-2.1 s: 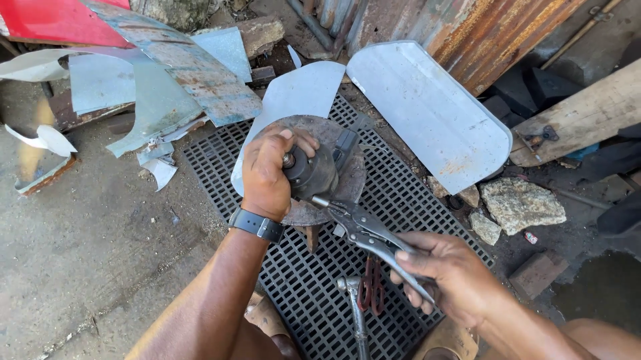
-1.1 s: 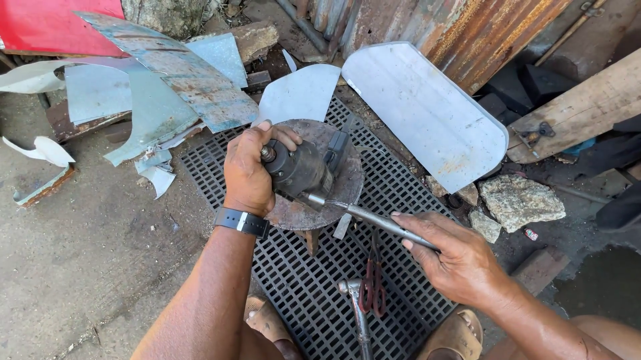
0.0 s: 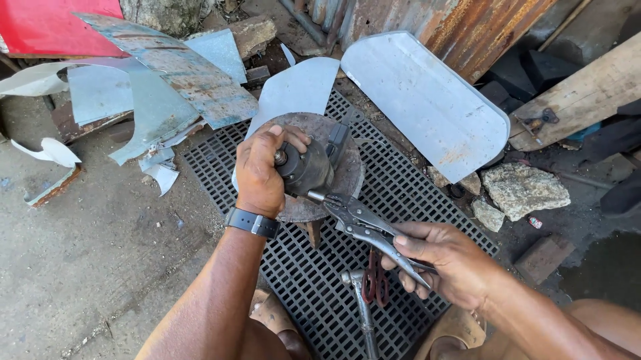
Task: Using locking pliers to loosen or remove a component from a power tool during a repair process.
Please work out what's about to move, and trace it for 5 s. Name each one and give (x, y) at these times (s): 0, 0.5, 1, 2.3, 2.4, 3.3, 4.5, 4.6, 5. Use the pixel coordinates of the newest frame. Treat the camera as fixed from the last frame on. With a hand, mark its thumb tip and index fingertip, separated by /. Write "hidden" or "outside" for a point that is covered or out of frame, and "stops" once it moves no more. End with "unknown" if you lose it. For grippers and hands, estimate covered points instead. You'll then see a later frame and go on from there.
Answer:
dark gray electric drill: (307, 165) (297, 165) (297, 164) (304, 168) (305, 169) (297, 165) (307, 170) (308, 168) (279, 161)
steel locking pliers: (368, 228) (377, 219) (373, 216) (367, 220) (368, 221) (378, 219) (369, 226) (369, 224) (397, 207)
left hand: (278, 128)/(305, 150) (257, 124)/(288, 144) (260, 120)/(288, 140) (274, 132)/(302, 153) (275, 132)/(303, 152) (261, 122)/(291, 143) (275, 136)/(305, 151) (275, 135)/(305, 150) (219, 112)/(258, 131)
right hand: (395, 242)/(377, 231) (404, 245)/(394, 215) (410, 231)/(391, 211) (390, 240)/(383, 244) (394, 240)/(379, 242) (399, 241)/(391, 212) (391, 237)/(381, 237) (398, 232)/(383, 241) (425, 229)/(414, 212)

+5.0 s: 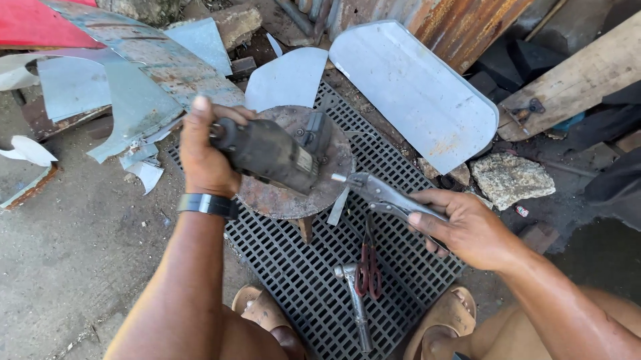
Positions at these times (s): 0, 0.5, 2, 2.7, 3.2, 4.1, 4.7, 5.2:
dark gray electric drill: (267, 153) (251, 155) (260, 149) (273, 151) (278, 151) (267, 148) (268, 148) (272, 150)
steel locking pliers: (389, 198) (386, 198) (348, 197) (349, 208) (352, 208) (362, 210) (349, 196) (344, 192)
left hand: (202, 102)/(244, 122) (159, 114)/(193, 129) (194, 104)/(226, 122) (225, 109)/(252, 126) (260, 126)/(264, 114) (229, 117)/(244, 113) (236, 118)/(246, 113) (245, 119)/(254, 113)
right hand: (416, 219)/(406, 202) (413, 221)/(403, 198) (373, 214)/(359, 192) (380, 221)/(368, 212) (376, 246)/(374, 211) (384, 239)/(372, 209) (383, 214)/(368, 195) (375, 209)/(361, 195)

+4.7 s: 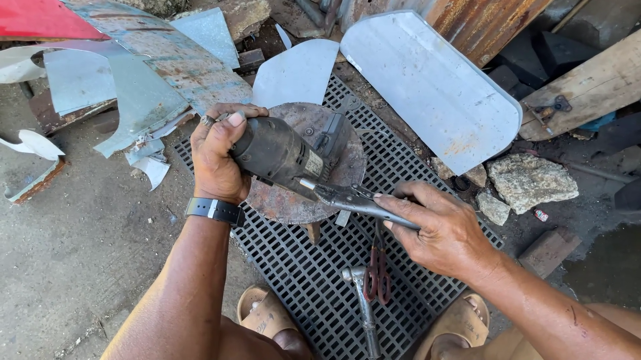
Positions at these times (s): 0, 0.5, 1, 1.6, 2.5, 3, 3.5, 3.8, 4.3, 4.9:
steel locking pliers: (361, 203) (356, 199) (357, 202) (358, 217) (360, 203) (358, 198) (354, 205) (357, 202) (354, 225) (363, 208)
left hand: (241, 119)/(253, 113) (251, 121)/(261, 114) (254, 124)/(265, 117) (262, 127)/(268, 118) (237, 123)/(250, 116) (251, 123)/(258, 115) (254, 121)/(263, 114) (255, 123)/(265, 115) (257, 131)/(267, 119) (242, 123)/(257, 116)
right hand: (397, 223)/(381, 202) (390, 218)/(375, 204) (382, 222)/(372, 204) (382, 219)/(363, 230) (382, 223)/(371, 200) (387, 220)/(372, 201) (386, 224)/(377, 204) (384, 224)/(370, 202) (375, 226)/(366, 256) (384, 226)/(375, 202)

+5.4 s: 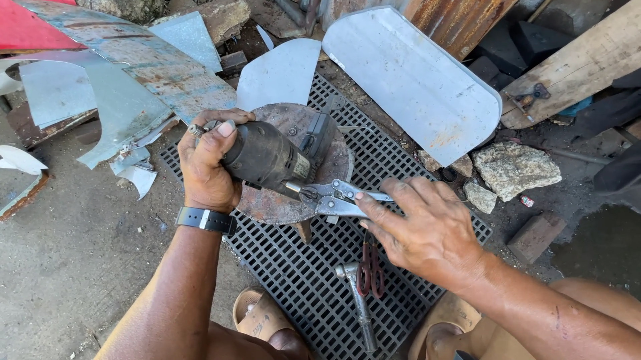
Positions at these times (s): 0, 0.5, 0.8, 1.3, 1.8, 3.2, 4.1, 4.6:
steel locking pliers: (343, 199) (345, 219) (346, 217) (346, 202) (341, 200) (370, 203) (344, 198) (340, 196)
left hand: (231, 128)/(243, 120) (236, 133)/(248, 121) (228, 130)/(241, 120) (222, 126)/(237, 120) (227, 128)/(242, 118) (193, 123)/(212, 119) (208, 123)/(226, 118) (218, 126)/(234, 118)
right hand: (367, 222)/(358, 201) (366, 222)/(354, 225) (372, 229)/(363, 222) (373, 221)/(364, 197) (365, 223)/(361, 198) (391, 225)/(381, 196) (379, 223)/(368, 196) (382, 211)/(360, 197)

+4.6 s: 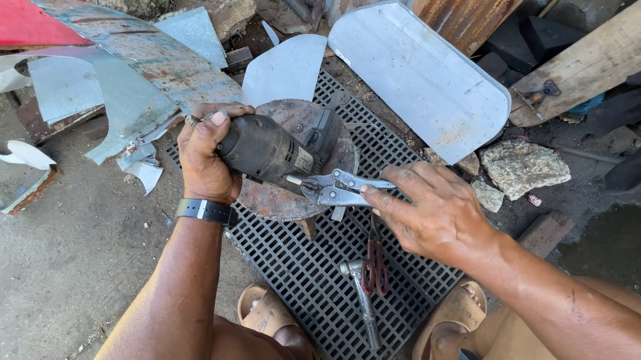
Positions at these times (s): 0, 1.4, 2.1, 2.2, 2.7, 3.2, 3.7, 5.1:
dark gray electric drill: (265, 150) (258, 148) (262, 141) (261, 140) (257, 139) (257, 139) (257, 138) (257, 129)
steel locking pliers: (344, 190) (371, 191) (395, 175) (394, 175) (396, 172) (398, 169) (398, 170) (401, 158)
left hand: (222, 119)/(238, 112) (196, 114)/(216, 112) (166, 98)/(200, 113) (161, 99)/(195, 112) (155, 107)/(195, 110) (157, 106)/(194, 112) (154, 107)/(194, 108) (155, 138)/(198, 125)
right hand: (386, 205)/(363, 191) (399, 217)/(385, 202) (410, 210)/(408, 182) (410, 210)/(408, 182) (410, 205)/(410, 176) (414, 204)/(415, 174) (417, 205)/(416, 173) (425, 194)/(425, 151)

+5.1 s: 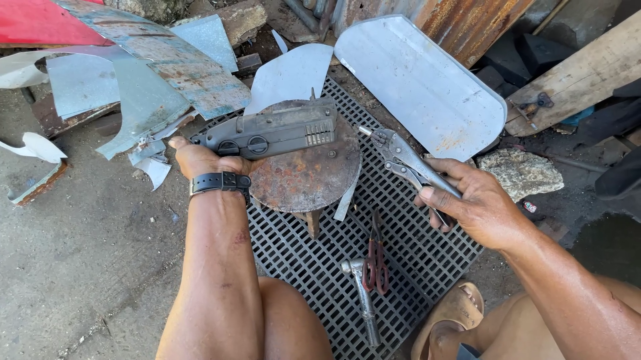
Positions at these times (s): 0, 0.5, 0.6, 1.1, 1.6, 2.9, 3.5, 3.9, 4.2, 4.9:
dark gray electric drill: (268, 132) (268, 145) (268, 145) (281, 147) (284, 144) (293, 148) (295, 154) (296, 152) (294, 152) (300, 151)
steel locking pliers: (407, 162) (409, 163) (406, 168) (372, 199) (345, 195) (343, 197) (347, 207) (344, 212) (363, 205) (357, 201)
left hand: (172, 136)/(212, 127) (177, 104)/(201, 115) (183, 97)/(216, 110) (220, 91)/(249, 110) (239, 94)/(259, 108) (261, 107)/(274, 116) (260, 112)/(270, 121) (265, 113)/(272, 122) (263, 110)/(271, 120) (270, 113)/(277, 121)
right hand: (430, 196)/(429, 157) (431, 199)/(430, 159) (432, 203)/(427, 170) (398, 225)/(386, 194) (379, 220)/(367, 195) (375, 228)/(367, 196) (375, 237)/(366, 221) (376, 223)/(356, 230) (388, 230)/(379, 202) (388, 221)/(376, 198)

